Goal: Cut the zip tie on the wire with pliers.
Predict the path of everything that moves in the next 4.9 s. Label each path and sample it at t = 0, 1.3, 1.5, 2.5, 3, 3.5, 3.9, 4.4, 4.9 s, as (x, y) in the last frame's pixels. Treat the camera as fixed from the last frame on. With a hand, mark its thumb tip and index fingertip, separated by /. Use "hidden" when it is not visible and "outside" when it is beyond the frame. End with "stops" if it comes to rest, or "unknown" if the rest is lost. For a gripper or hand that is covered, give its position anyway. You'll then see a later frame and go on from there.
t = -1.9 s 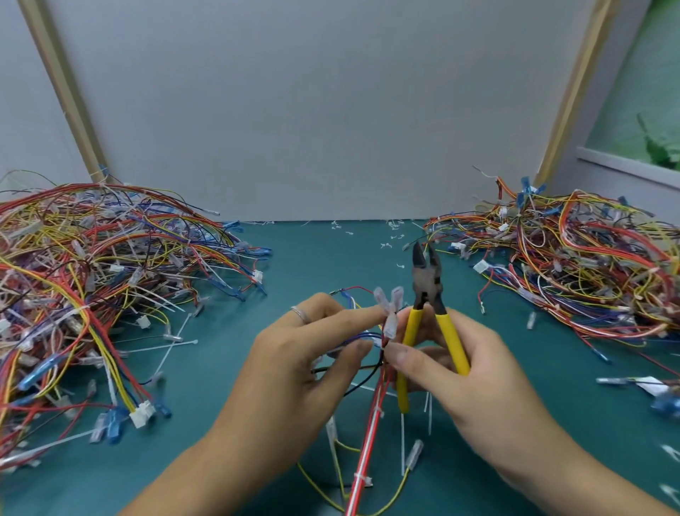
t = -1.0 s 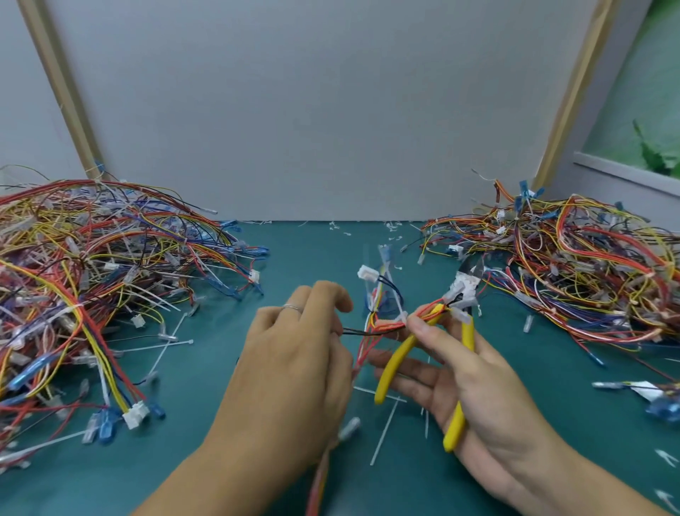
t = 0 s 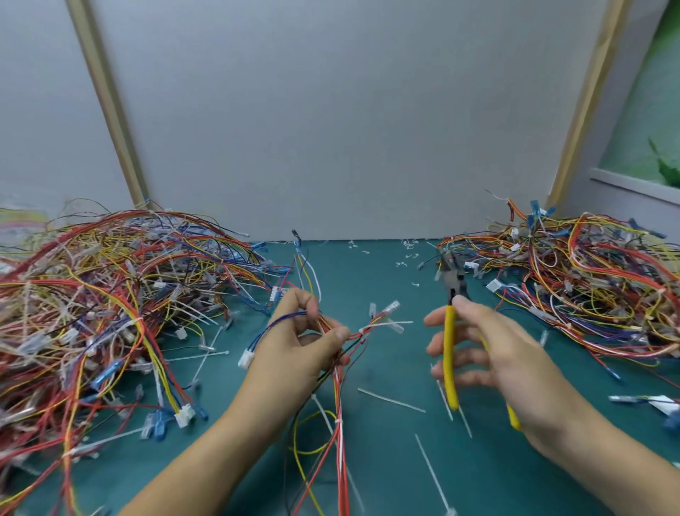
yellow-handled cutting pliers: (460, 314) (417, 337) (427, 365) hidden hidden hidden (418, 379) stops
multicolored wire harness with white connectors: (336, 367) (321, 371) (322, 372) hidden hidden hidden (329, 363) stops
left hand: (339, 331)/(314, 320) (340, 323)/(305, 311) (343, 322)/(306, 308) unknown
right hand: (450, 304)/(423, 325) (418, 342)/(413, 352) (415, 335)/(391, 386) unknown

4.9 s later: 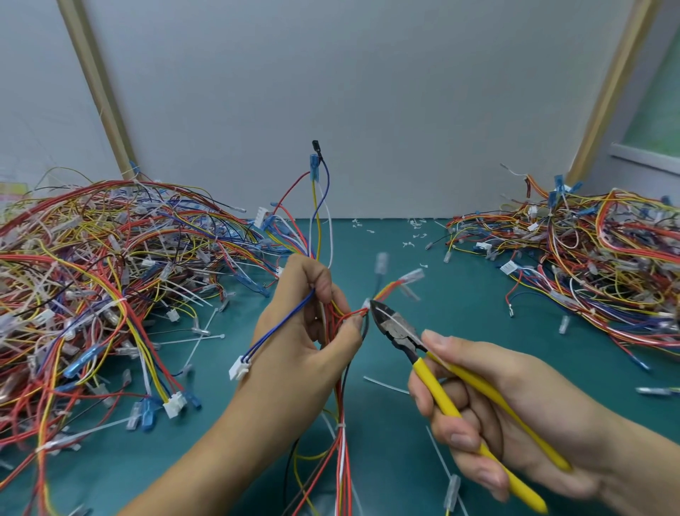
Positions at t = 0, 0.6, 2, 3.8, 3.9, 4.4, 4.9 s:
yellow-handled cutting pliers: (438, 372) (454, 322) (473, 301) hidden hidden hidden hidden
multicolored wire harness with white connectors: (336, 353) (345, 357) (408, 355) hidden hidden hidden hidden
left hand: (361, 313)/(327, 301) (372, 325)/(359, 304) (374, 329)/(395, 318) unknown
right hand: (418, 335)/(415, 412) (437, 324)/(426, 353) (434, 312)/(430, 319) unknown

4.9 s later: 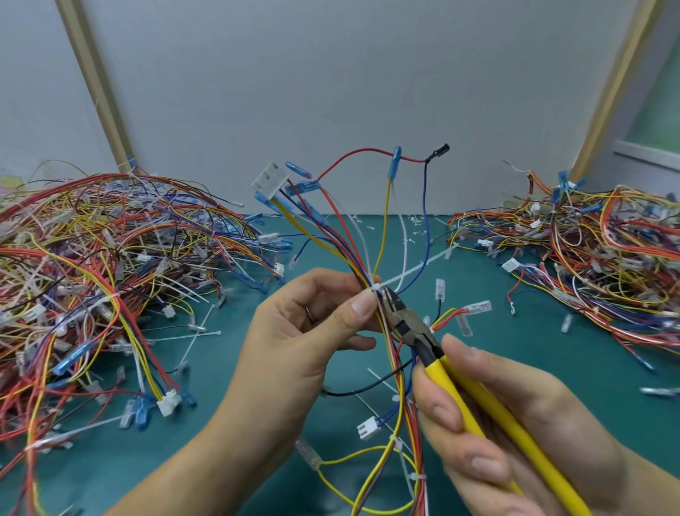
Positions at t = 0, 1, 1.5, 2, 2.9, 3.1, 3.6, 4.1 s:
yellow-handled cutting pliers: hidden hidden hidden hidden (436, 341) (452, 336) (480, 332) (507, 353)
multicolored wire harness with white connectors: hidden hidden hidden hidden (370, 375) (373, 375) (362, 323) (357, 320)

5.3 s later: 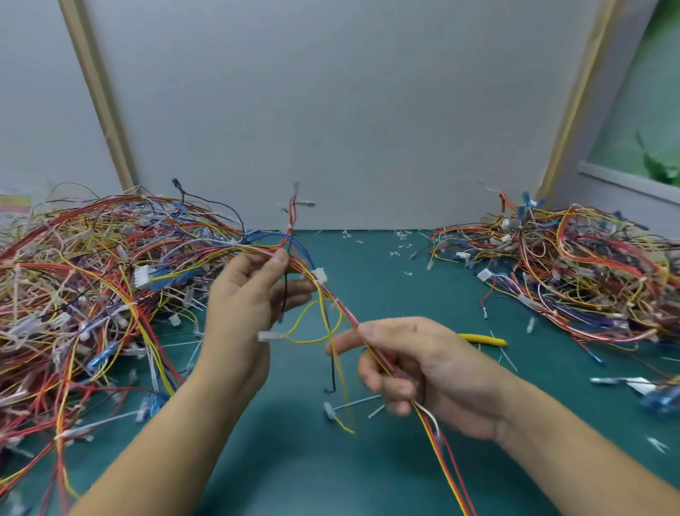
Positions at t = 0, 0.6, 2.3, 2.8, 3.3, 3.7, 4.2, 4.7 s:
multicolored wire harness with white connectors: (340, 306) (315, 302) hidden (327, 301) (289, 298) (266, 318) (231, 260) (294, 312)
left hand: (287, 252)/(284, 261) (243, 240)/(241, 248) unknown
right hand: (359, 332)/(326, 354) (351, 339)/(342, 362) unknown

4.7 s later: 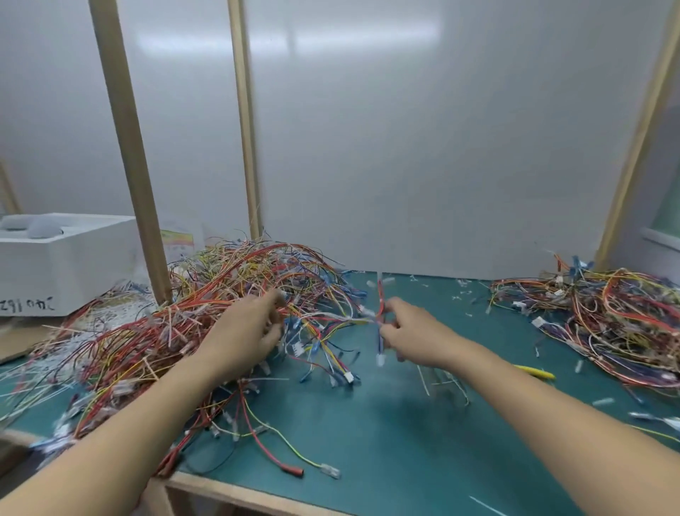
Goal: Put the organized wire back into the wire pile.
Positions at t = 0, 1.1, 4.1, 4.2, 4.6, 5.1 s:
multicolored wire harness with white connectors: (388, 328) (411, 352) hidden hidden hidden hidden
red wire harness with blue terminals: hidden hidden (238, 260) (244, 261) (231, 241) (218, 133)
left hand: (282, 323)/(290, 303) (248, 299)/(273, 290) (211, 291)/(203, 298) (213, 293)/(211, 297) (198, 289)/(203, 243) (216, 313)/(215, 265)
right hand: (382, 322)/(379, 319) (353, 335)/(367, 349) unknown

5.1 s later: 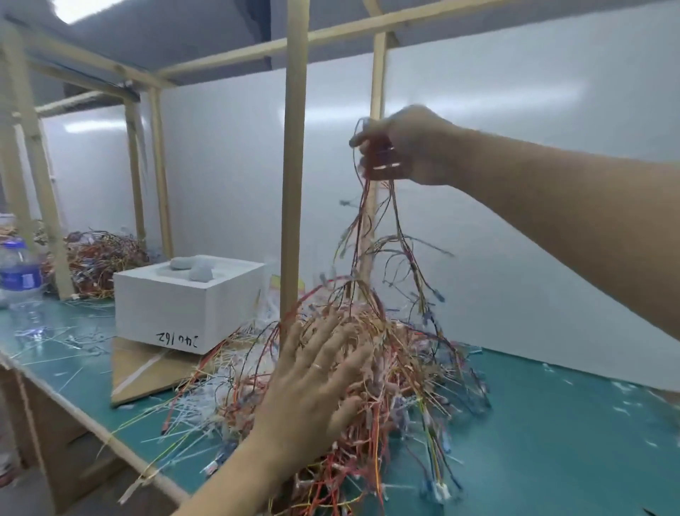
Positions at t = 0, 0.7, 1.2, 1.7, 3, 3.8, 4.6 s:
red wire harness with blue terminals: (385, 213) (415, 230) (412, 177) (466, 281) (455, 276) (393, 369) (410, 217)
left hand: (359, 398)/(362, 343) (330, 359)/(317, 373) (428, 261)/(406, 223) (400, 215)/(405, 203) (389, 297)/(361, 285) (356, 366)/(340, 357) (397, 301)/(361, 272)
right hand: (364, 126)/(354, 147) (407, 153)/(399, 169) (383, 48)/(360, 69) (449, 164)/(435, 202) (412, 234)/(400, 239) (377, 359)/(382, 334) (371, 168)/(368, 161)

